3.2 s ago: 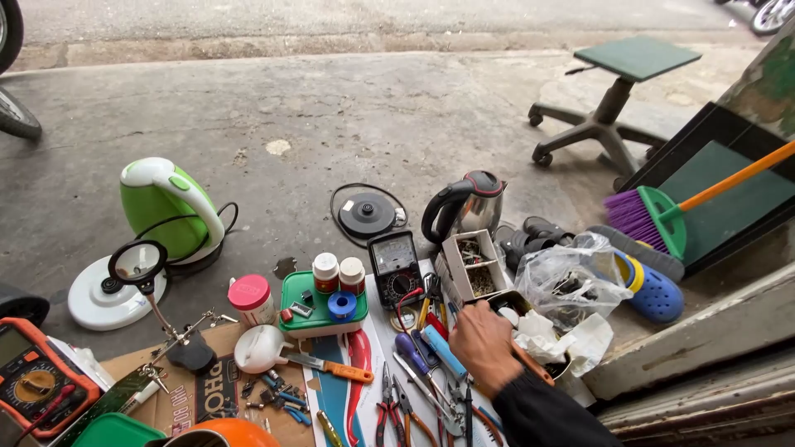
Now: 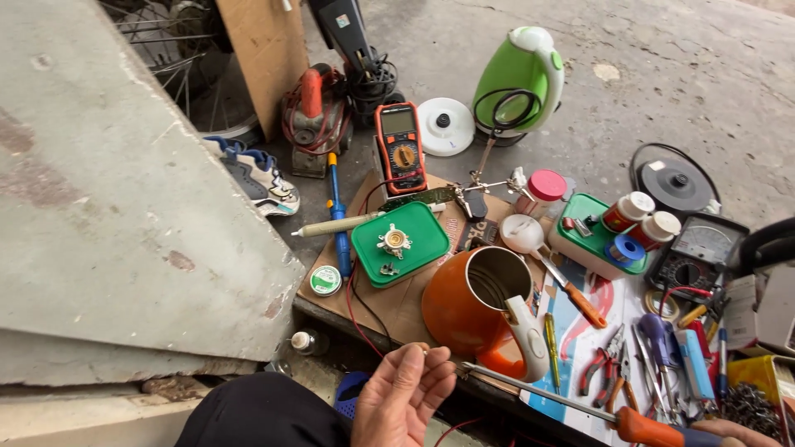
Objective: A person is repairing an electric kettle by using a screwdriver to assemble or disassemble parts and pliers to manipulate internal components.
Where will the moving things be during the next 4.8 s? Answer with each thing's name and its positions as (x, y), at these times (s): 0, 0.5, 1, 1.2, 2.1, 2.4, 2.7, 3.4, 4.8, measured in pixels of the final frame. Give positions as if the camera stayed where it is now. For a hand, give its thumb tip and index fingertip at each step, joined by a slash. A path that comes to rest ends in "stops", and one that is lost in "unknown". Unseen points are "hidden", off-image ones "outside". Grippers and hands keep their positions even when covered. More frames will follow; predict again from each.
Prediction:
long screwdriver with orange and dark blue handle: hidden hidden hidden (628, 417) (668, 436) (658, 432) (650, 410) (631, 385) (596, 330)
small metal screw: (424, 349) (452, 361) (453, 361) (471, 363) hidden hidden hidden hidden hidden
left hand: (409, 350)/(423, 344) (439, 357)/(453, 355) (443, 354)/(453, 355) (461, 357)/(471, 357) (510, 347)/(531, 356) (513, 348)/(536, 357) (506, 341)/(532, 348) (505, 332)/(522, 335) (529, 346)/(527, 337)

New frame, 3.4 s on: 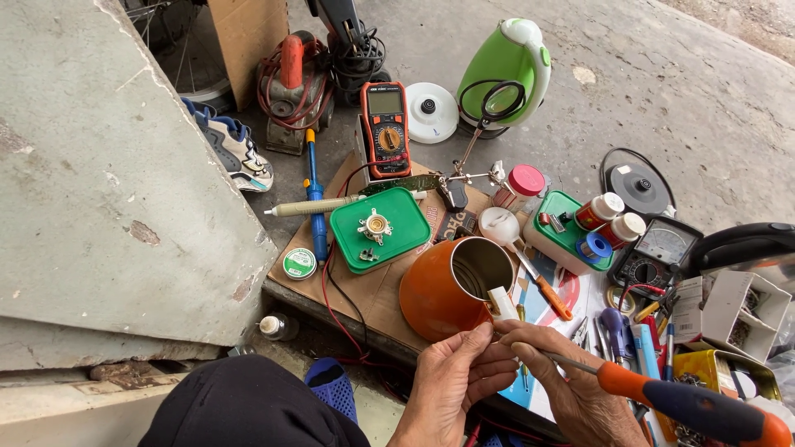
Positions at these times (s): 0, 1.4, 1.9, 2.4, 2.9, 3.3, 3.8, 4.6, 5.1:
long screwdriver with orange and dark blue handle: (609, 376) (575, 323) (576, 320) (575, 327) (564, 331) (568, 323) (584, 297) (567, 292) (585, 283)
left hand: (489, 322)/(505, 326) (512, 337)/(506, 328) (517, 333)/(521, 327) (517, 335)/(521, 330) (517, 337)/(520, 335) (516, 339)/(520, 333) (519, 336)/(521, 337) (497, 317)/(486, 298) (610, 307)/(603, 274)
right hand: (521, 351)/(499, 340) (509, 314)/(499, 314) (513, 315)/(502, 318) (518, 316)/(507, 315) (522, 331)/(504, 304) (521, 321)/(506, 306) (515, 305)/(511, 307) (504, 302)/(508, 304) (537, 330)/(539, 315)

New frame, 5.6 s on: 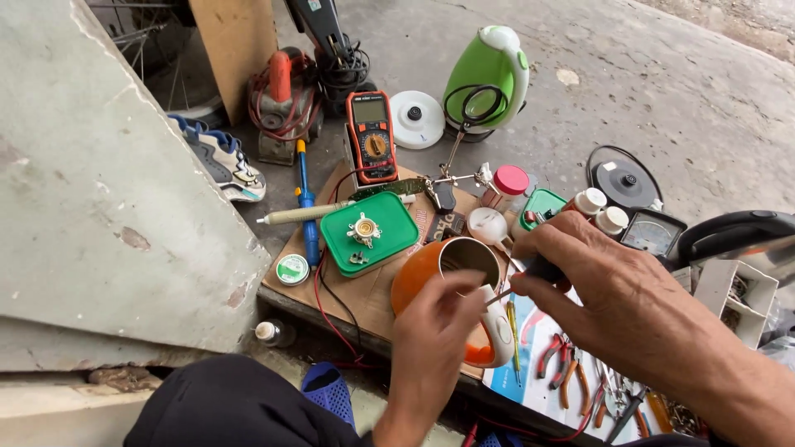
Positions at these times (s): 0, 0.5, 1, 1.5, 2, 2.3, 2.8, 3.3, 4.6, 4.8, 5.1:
long screwdriver with orange and dark blue handle: (528, 279) (524, 282) (522, 285) (519, 290) (523, 294) (532, 292) (520, 297) (528, 295) (585, 277) (571, 297) (562, 304)
left hand: (494, 300)/(494, 285) (523, 349)/(499, 333) (526, 345)/(503, 335) (527, 346)/(505, 336) (526, 347)/(504, 334) (526, 347)/(504, 338) (526, 349)/(504, 340) (524, 349)/(504, 339) (487, 351)/(469, 339) (472, 343)/(450, 321) (472, 341)/(448, 318)
right hand: (521, 282)/(517, 264) (526, 287)/(526, 274) (530, 293)/(535, 275) (526, 303)/(522, 273) (531, 300)/(541, 279) (531, 298)/(552, 266) (523, 307)/(524, 284) (542, 309)/(544, 292) (598, 280)/(642, 248) (588, 293)/(624, 272) (581, 300)/(604, 284)

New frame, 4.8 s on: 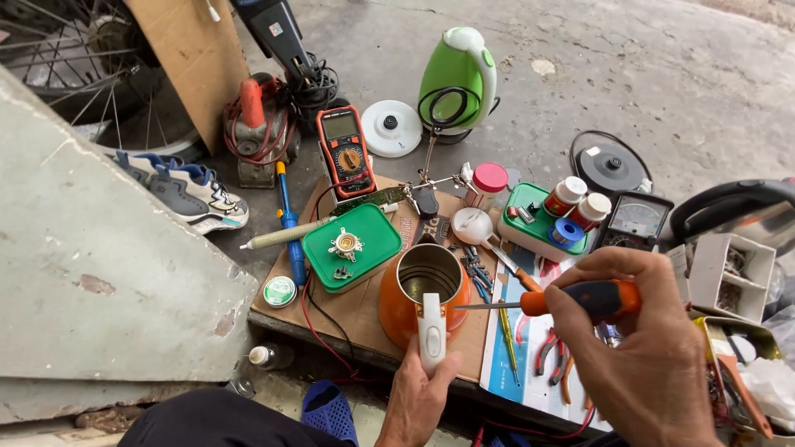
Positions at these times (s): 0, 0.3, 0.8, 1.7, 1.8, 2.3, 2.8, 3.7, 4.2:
long screwdriver with orange and dark blue handle: (533, 303) (529, 310) (524, 308) (517, 314) (514, 319) (536, 297) (525, 296) (493, 280) (497, 274)
left hand: (456, 354)/(438, 333) (456, 352)/(435, 329) (459, 351)/(450, 348) (462, 355)/(454, 350) (462, 353)/(454, 348) (461, 353)/(454, 350) (461, 352)/(453, 348) (465, 357)/(457, 340) (466, 358)/(459, 341)
right hand: (549, 297)/(582, 272) (548, 304)/(569, 285) (546, 304)/(566, 278) (534, 319)/(550, 291) (527, 326)/(544, 299) (556, 275)/(577, 273) (535, 289)/(556, 276) (477, 290)/(496, 264) (475, 286)/(502, 249)

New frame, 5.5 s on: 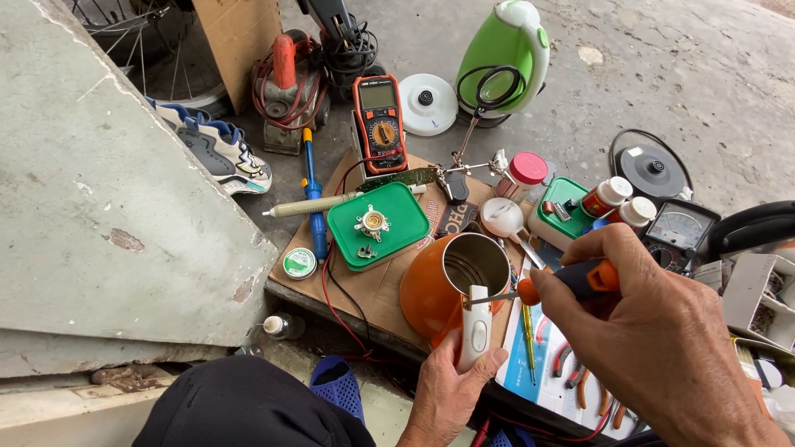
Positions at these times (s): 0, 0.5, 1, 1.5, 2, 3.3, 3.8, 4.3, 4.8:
orange electric kettle with white handle: (453, 289) (452, 291) (450, 290) (451, 290) (452, 292) (445, 264) (410, 288) (411, 282) (420, 276)
long screwdriver with orange and dark blue handle: (529, 291) (512, 284) (495, 276) (499, 278) (504, 277) (675, 387) (621, 346) (605, 334) outside
left hand: (503, 345)/(481, 330) (500, 345)/(480, 331) (499, 346)/(481, 330) (498, 347)/(481, 330) (498, 350)/(480, 332) (486, 247)/(486, 255) (426, 235)/(423, 241) (412, 221)/(418, 230) (444, 219)/(443, 223)
right hand: (538, 283)/(576, 274) (509, 290)/(538, 270) (499, 291)/(508, 264) (500, 292)/(511, 252) (492, 281)/(519, 257) (682, 408)/(681, 381) (613, 343)/(613, 333) (606, 334)/(605, 343) outside

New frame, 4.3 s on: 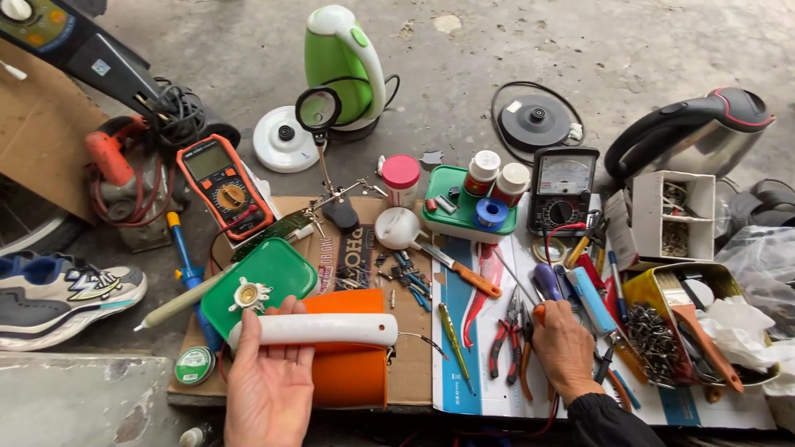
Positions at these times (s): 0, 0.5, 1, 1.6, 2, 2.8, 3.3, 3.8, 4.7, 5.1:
orange electric kettle with white handle: (317, 345) (324, 330) (315, 341) (326, 336) (320, 324) stops
long screwdriver with orange and dark blue handle: (540, 312) outside (526, 392) (475, 410) (457, 412) (465, 420) outside outside hidden hidden
small metal screw: hidden (732, 362) (471, 372) (426, 407) (408, 414) hidden hidden hidden hidden hidden
left hand: (246, 313)/(271, 310) (277, 299)/(292, 294) (268, 328)/(276, 318) (248, 371)/(267, 356) (381, 439)/(397, 410) (386, 404)/(404, 399) (449, 366)/(456, 369) (460, 364)/(464, 367) (528, 290)/(529, 295) (521, 274)/(523, 265)
right hand: (541, 312)/(544, 320) (730, 356)/(720, 362) (482, 384)/(476, 361) (436, 409)/(430, 398) (428, 412)/(419, 395) (426, 405)/(425, 394) outside outside unknown

